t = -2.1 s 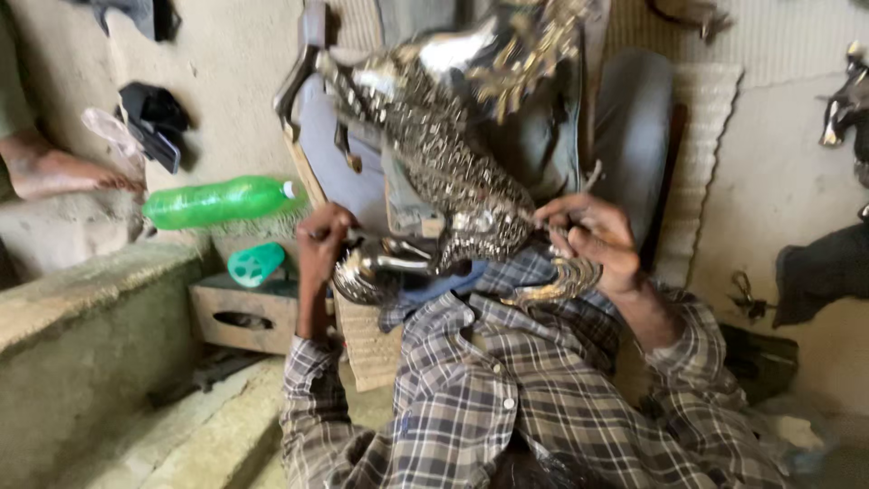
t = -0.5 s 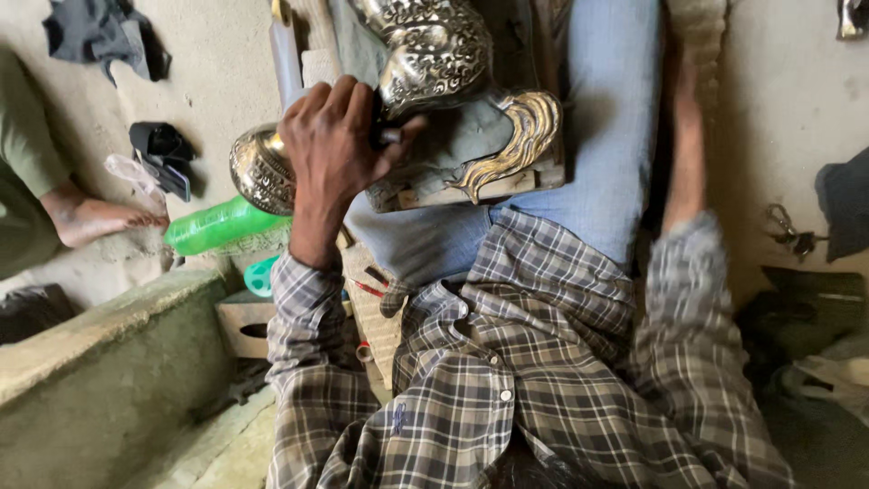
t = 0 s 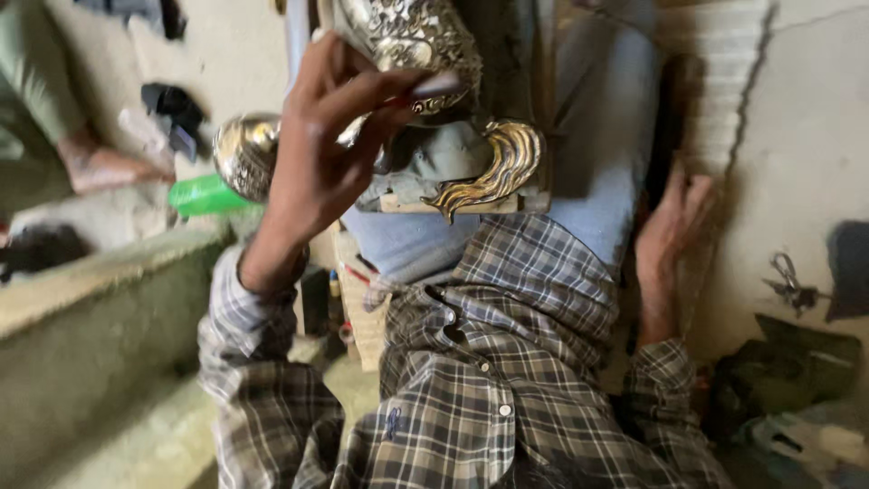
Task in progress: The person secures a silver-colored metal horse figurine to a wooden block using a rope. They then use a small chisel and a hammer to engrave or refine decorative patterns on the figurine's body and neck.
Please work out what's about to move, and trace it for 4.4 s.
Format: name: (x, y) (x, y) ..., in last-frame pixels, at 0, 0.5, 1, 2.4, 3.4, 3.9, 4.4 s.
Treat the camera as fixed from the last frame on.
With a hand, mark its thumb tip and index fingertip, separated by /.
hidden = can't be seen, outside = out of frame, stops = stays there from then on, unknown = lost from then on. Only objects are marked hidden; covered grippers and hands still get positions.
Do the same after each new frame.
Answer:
small chisel with red band: (414, 92) (481, 38) (483, 79) (509, 75) (499, 79) (482, 88) (474, 92)
dark wooden mallet bar: (672, 129) (718, 139) (676, 110) (578, 105) (618, 100) (583, 109) (634, 108)
left hand: (398, 105)/(410, 69) (491, 76)/(491, 23) (494, 83)/(522, 26) (498, 80)/(540, 32) (487, 83)/(525, 38) (469, 88)/(508, 46) (464, 97)/(500, 54)
right hand: (669, 171)/(687, 126) (697, 185)/(734, 148) (618, 186)/(672, 131) (617, 167)/(650, 101) (610, 161)/(653, 82) (611, 153)/(632, 104) (613, 156)/(641, 101)

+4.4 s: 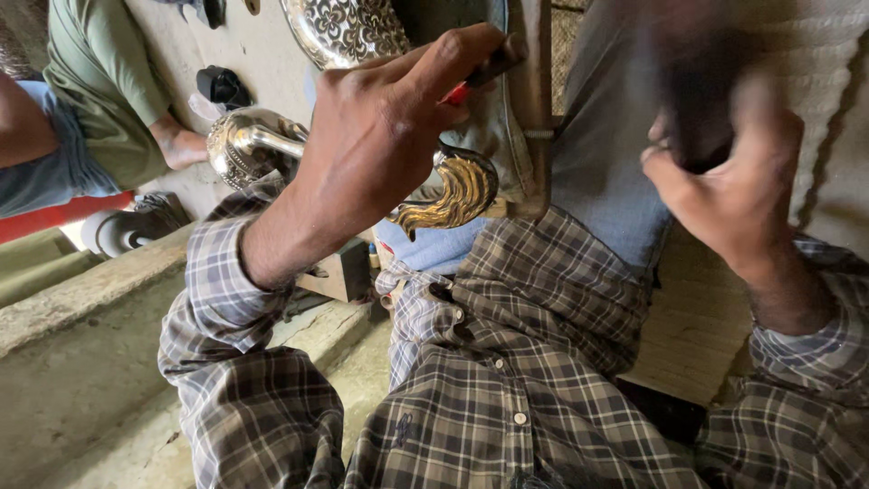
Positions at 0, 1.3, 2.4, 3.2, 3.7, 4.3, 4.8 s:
small chisel with red band: (464, 88) (466, 110) hidden hidden (505, 146) (472, 155) (446, 168)
dark wooden mallet bar: (693, 75) (716, 104) (641, 110) (626, 134) (734, 154) (783, 153) (657, 126)
left hand: (458, 91)/(485, 44) (439, 104)/(472, 80) (455, 123)/(476, 111) (437, 143)/(457, 137) (424, 140)/(453, 142) (422, 150)/(454, 152) (430, 161)/(455, 146)
right hand: (661, 137)/(695, 71) (664, 142)/(752, 51) (702, 153)/(728, 96) (693, 162)/(722, 127) (693, 170)/(728, 137) (717, 182)/(765, 132) (739, 169)/(782, 155)

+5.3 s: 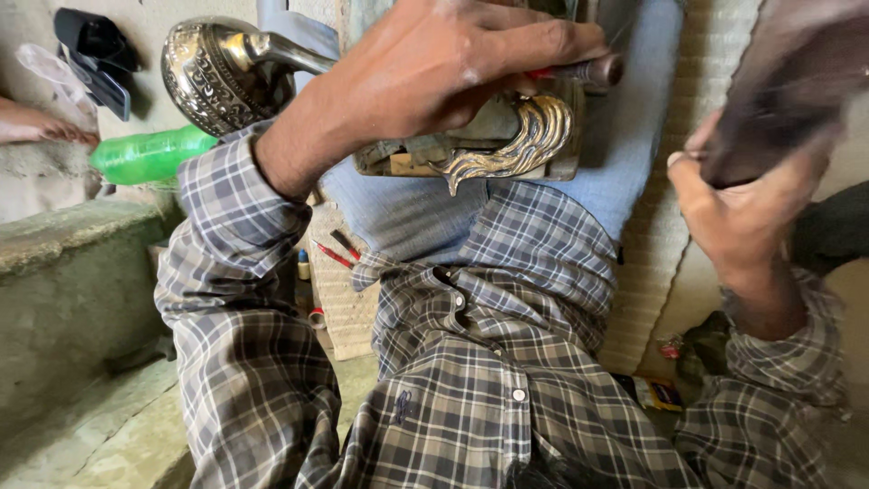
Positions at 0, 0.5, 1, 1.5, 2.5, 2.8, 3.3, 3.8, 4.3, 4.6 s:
small chisel with red band: (557, 73) (546, 78) (546, 77) (535, 81) (527, 79) (523, 82) (506, 86) (505, 86) (493, 82) (482, 81)
dark wooden mallet bar: (785, 92) (695, 102) (831, 98) (714, 102) (789, 88) outside (712, 101) outside (708, 99) outside
left hand: (522, 88)/(585, 37) (502, 96)/(576, 42) (489, 81)/(571, 49) (481, 90)/(562, 57) (481, 79)/(554, 49) (467, 76)/(543, 47) (466, 64)/(539, 51) (456, 62)/(523, 51) (473, 61)/(519, 51) (469, 69)/(502, 45)
right hand: (697, 137)/(779, 65) (724, 141)/(812, 92) (735, 130)/(818, 80) (778, 121)/(779, 88) (788, 128)/(799, 97) (797, 136)/(818, 103) (780, 115)/(797, 76) (778, 123)/(782, 109) (790, 115)/(780, 85) (782, 86)/(800, 63)

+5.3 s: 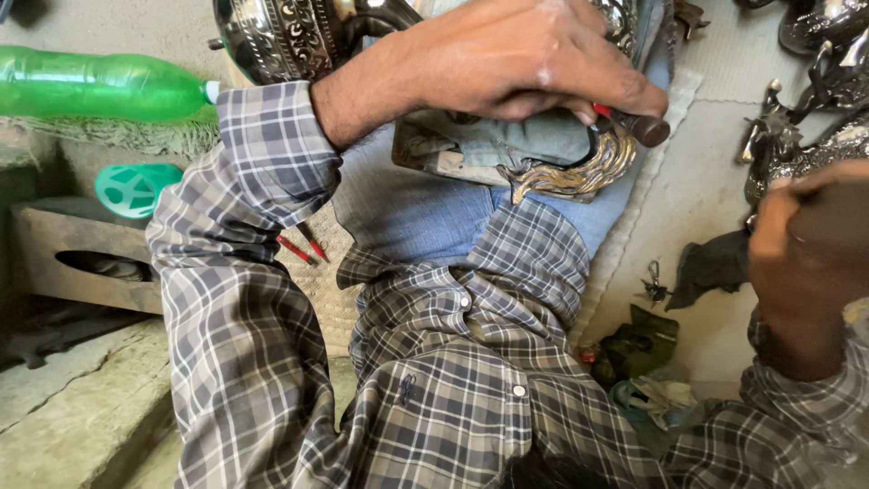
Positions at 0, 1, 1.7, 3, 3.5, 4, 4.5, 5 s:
small chisel with red band: (611, 114) (615, 108) (605, 100) (578, 89) (570, 82) (573, 77) (571, 74) (569, 71)
dark wooden mallet bar: (835, 217) (752, 155) (734, 133) (760, 120) (695, 121) (710, 95) (684, 97) (807, 113)
left hand: (577, 89)/(649, 90) (589, 97)/(655, 86) (578, 87)/(641, 80) (562, 94)/(608, 71) (549, 86)/(598, 62) (543, 76)/(596, 55) (544, 73)/(615, 41) (549, 80)/(600, 43)
right hand: (771, 187)/(788, 184) (780, 192)/(788, 180) (761, 171)/(786, 158) (730, 168)/(782, 122) (730, 169)/(810, 109) (725, 163)/(791, 79) (721, 144)/(758, 78) (704, 140)/(785, 81)

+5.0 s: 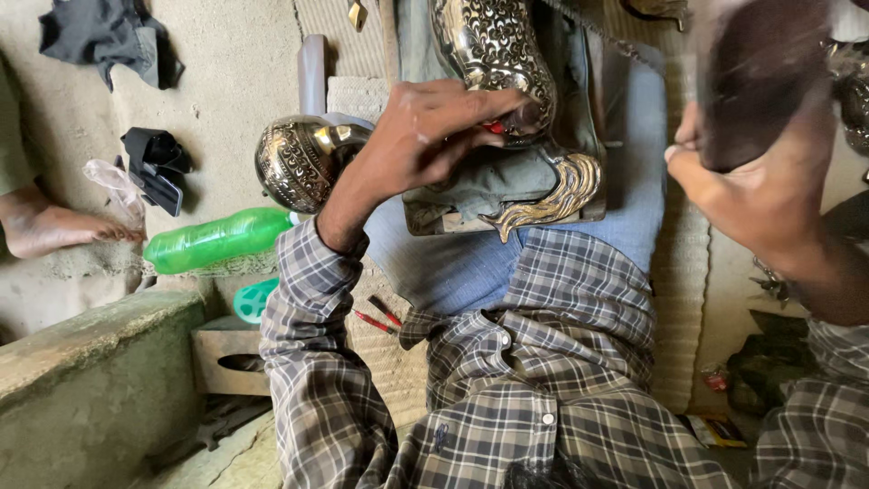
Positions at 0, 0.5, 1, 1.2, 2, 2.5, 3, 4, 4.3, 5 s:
small chisel with red band: (502, 126) (490, 131) (489, 128) (487, 131) (480, 128) (477, 131) stops
dark wooden mallet bar: (754, 79) (602, 110) (690, 72) (629, 93) (628, 70) (597, 110) (618, 64) (628, 27) (589, 95) (610, 51)
left hand: (493, 138)/(515, 98) (492, 138)/(496, 111) (475, 135)/(494, 106) (477, 137)/(490, 114) (470, 135)/(487, 111) (472, 135)/(486, 107) (471, 143)/(481, 113) (469, 140)/(476, 100) (471, 141)/(481, 96) (468, 145)/(476, 109)
right hand: (671, 134)/(702, 64) (669, 142)/(674, 64) (671, 136)/(661, 71) (672, 137)/(650, 76) (668, 119)/(656, 50) (694, 114)/(628, 55) (667, 115)/(659, 31) (668, 112)/(655, 6) (676, 109)/(636, 22) (652, 121)/(644, 7)

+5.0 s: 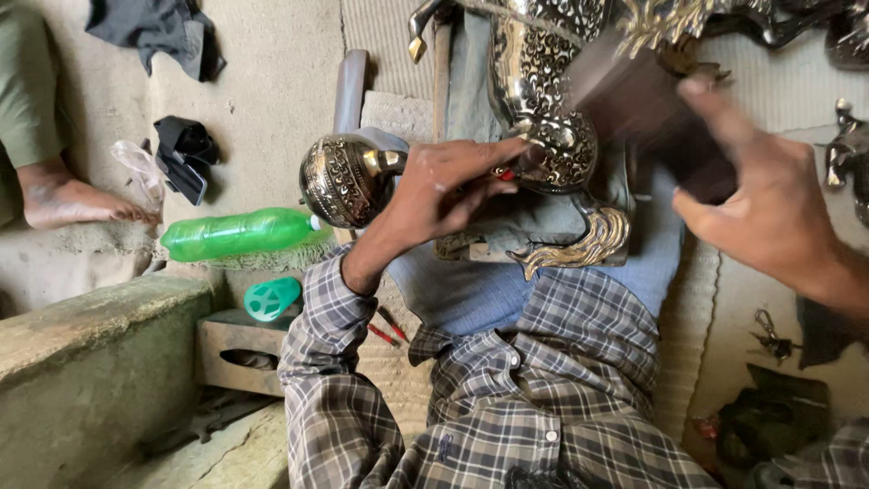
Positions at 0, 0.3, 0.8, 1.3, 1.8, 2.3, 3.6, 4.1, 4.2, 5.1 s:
small chisel with red band: (511, 171) (508, 178) (509, 178) (510, 178) (510, 182) (507, 184) (512, 197) (512, 198) (515, 200) (312, 75)
dark wooden mallet bar: (652, 120) (617, 135) (620, 148) (668, 111) (674, 126) (629, 174) (640, 197) (652, 203) (765, 177) (700, 217)
left hand: (505, 183)/(519, 153) (502, 192)/(515, 156) (503, 193)/(518, 154) (495, 190)/(518, 154) (487, 189)/(522, 156) (493, 194)/(528, 159) (495, 191)/(539, 174) (490, 192)/(535, 181) (487, 193)/(534, 183) (333, 69)/(316, 20)
right hand: (681, 185)/(692, 91) (676, 176)/(697, 86) (690, 180)/(664, 101) (667, 189)/(676, 111) (670, 191)/(670, 123) (673, 194)/(676, 120) (682, 213)/(669, 190) (683, 210)/(692, 182) (696, 210)/(697, 184) (675, 216)/(744, 166)

